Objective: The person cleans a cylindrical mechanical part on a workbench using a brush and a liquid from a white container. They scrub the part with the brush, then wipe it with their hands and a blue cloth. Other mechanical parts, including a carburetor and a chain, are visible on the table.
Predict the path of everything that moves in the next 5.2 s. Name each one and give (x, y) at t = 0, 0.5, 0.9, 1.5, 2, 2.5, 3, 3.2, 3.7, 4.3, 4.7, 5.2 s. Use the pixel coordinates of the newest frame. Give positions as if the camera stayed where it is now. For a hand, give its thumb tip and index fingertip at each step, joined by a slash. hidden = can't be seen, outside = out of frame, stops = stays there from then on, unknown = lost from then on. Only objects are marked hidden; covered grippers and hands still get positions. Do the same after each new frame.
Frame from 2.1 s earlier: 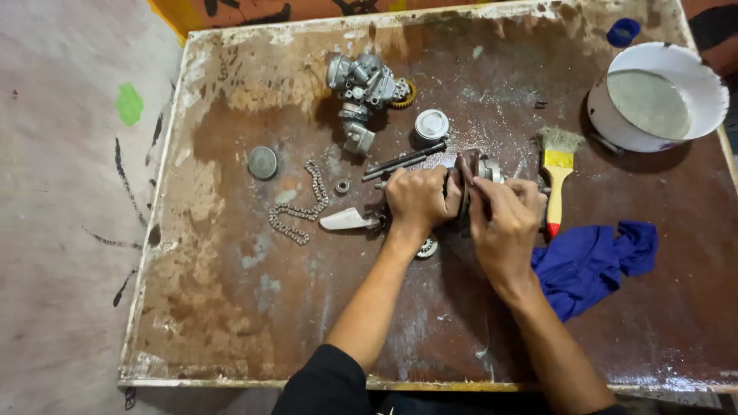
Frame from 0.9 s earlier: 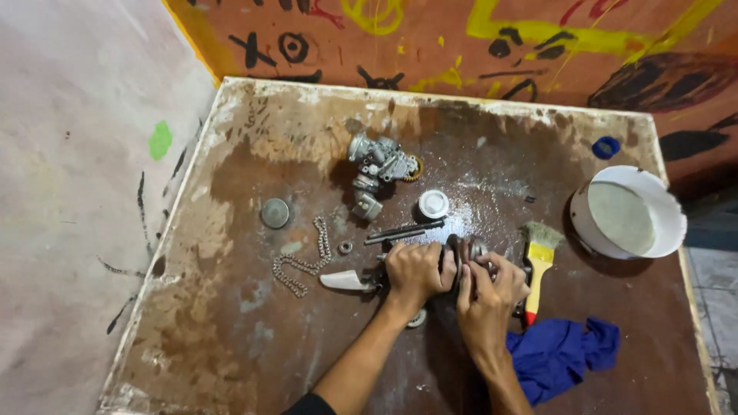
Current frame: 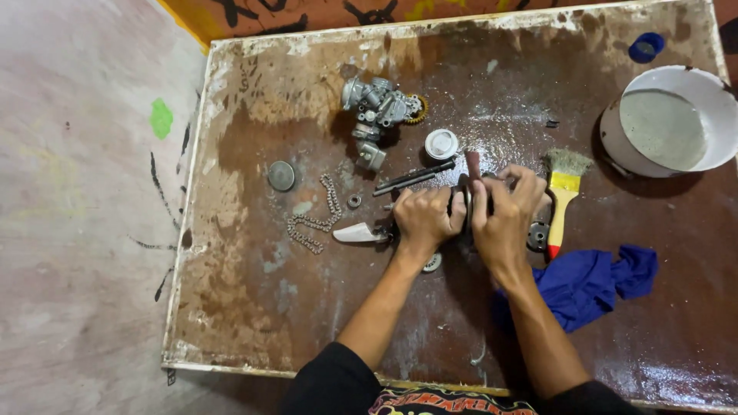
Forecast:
folded reddish-brown sandpaper: (474, 167) (473, 180) (478, 184) (478, 176) (479, 173) (471, 174) (477, 183) (477, 177) (476, 176) (477, 182) (475, 184) (475, 175)
right hand: (474, 186)/(482, 185) (475, 197)/(485, 185) (480, 201)/(487, 190) (478, 193)/(484, 190) (479, 190)/(486, 189) (471, 193)/(479, 193) (472, 200)/(479, 203) (473, 195)/(480, 197) (475, 194)/(480, 198) (479, 197)/(484, 205) (474, 200)/(482, 207) (476, 190)/(481, 201)

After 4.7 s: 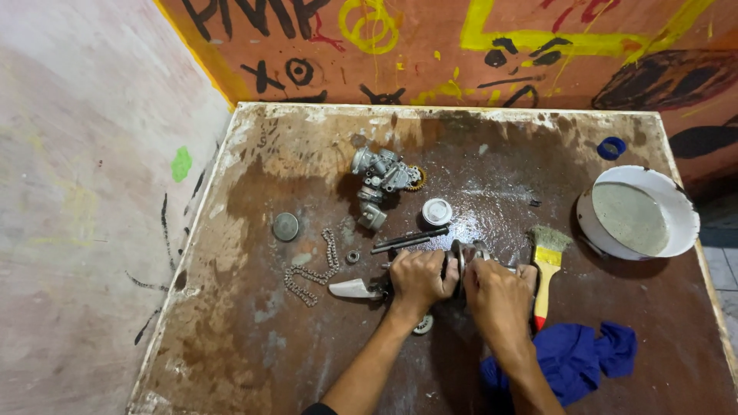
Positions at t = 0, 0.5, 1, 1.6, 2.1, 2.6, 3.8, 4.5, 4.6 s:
folded reddish-brown sandpaper: (468, 254) (468, 245) (469, 257) (470, 250) (475, 271) (468, 243) (473, 248) stops

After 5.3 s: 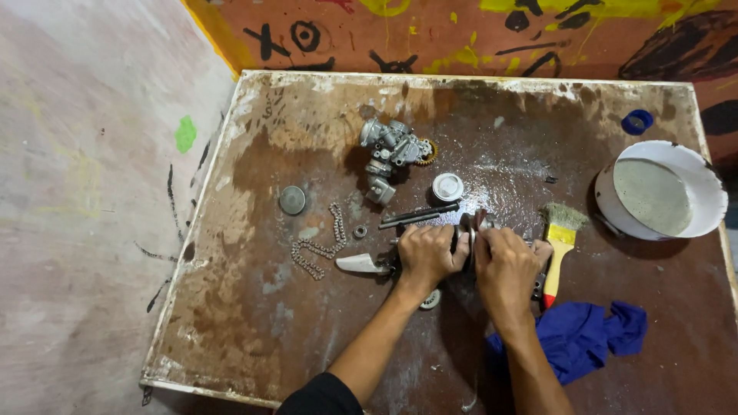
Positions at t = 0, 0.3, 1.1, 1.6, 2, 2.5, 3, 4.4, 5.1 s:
folded reddish-brown sandpaper: (480, 221) (479, 235) (480, 230) (480, 237) (482, 219) (482, 218) (482, 232) (481, 213) (484, 230)
right hand: (478, 237)/(483, 239) (479, 246)/(483, 254) (478, 242)/(485, 249) (478, 248)/(486, 257) (483, 237)/(487, 237) (483, 235)/(488, 239) (479, 246)/(485, 255) (483, 230)/(485, 231) (482, 242)/(486, 250)

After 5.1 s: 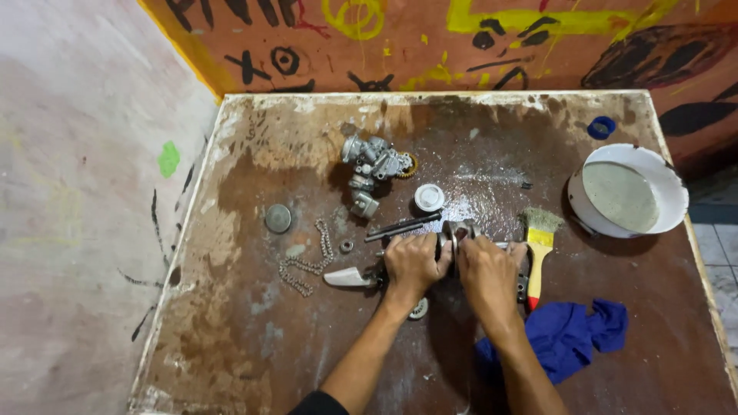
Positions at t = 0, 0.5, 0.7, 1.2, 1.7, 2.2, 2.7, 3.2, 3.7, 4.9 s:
right hand: (460, 246)/(464, 254) (461, 247)/(466, 253) (459, 245)/(462, 247) (463, 237)/(467, 245) (459, 236)/(462, 239) (464, 246)/(464, 258) (459, 254)/(466, 260) (458, 256)/(462, 257) (457, 252)/(463, 253) (460, 237)/(457, 230)

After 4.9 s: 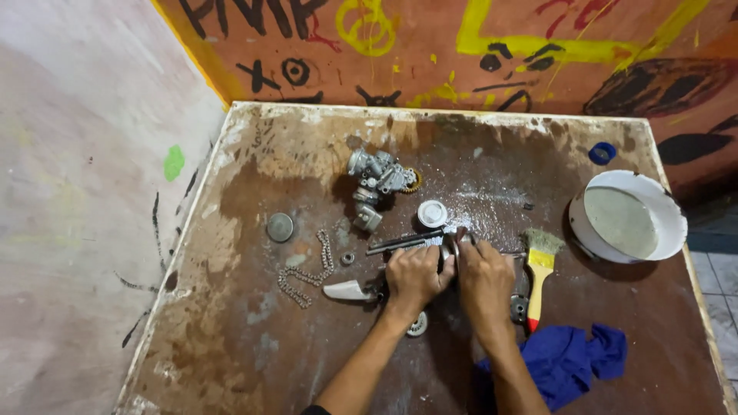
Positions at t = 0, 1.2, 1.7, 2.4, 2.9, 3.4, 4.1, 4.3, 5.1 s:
right hand: (465, 252)/(462, 245) (467, 256)/(468, 264) (465, 257)/(472, 266) (464, 253)/(470, 258) (462, 250)/(465, 250) (462, 263)/(468, 266) (465, 259)/(466, 256) (465, 259)/(468, 262) (466, 253)/(466, 255)

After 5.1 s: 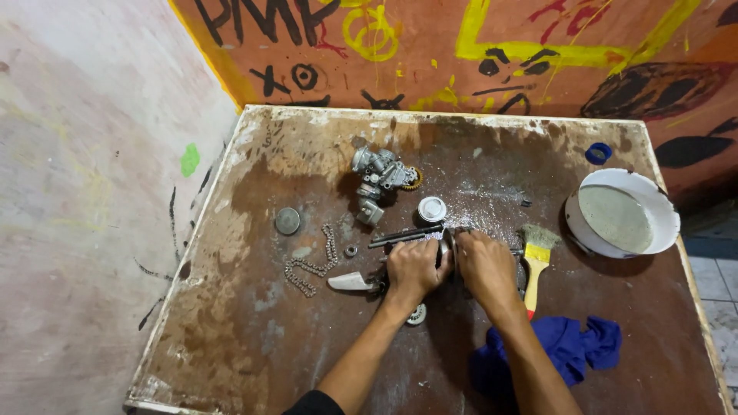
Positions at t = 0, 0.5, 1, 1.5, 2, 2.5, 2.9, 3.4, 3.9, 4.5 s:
right hand: (463, 246)/(463, 248) (460, 244)/(460, 241) (462, 245)/(465, 246) (463, 247)/(464, 246) (462, 246)/(464, 249) (461, 248)/(463, 250) (459, 253)/(462, 256) (463, 245)/(466, 254) (464, 260)/(466, 266) (464, 251)/(466, 252)

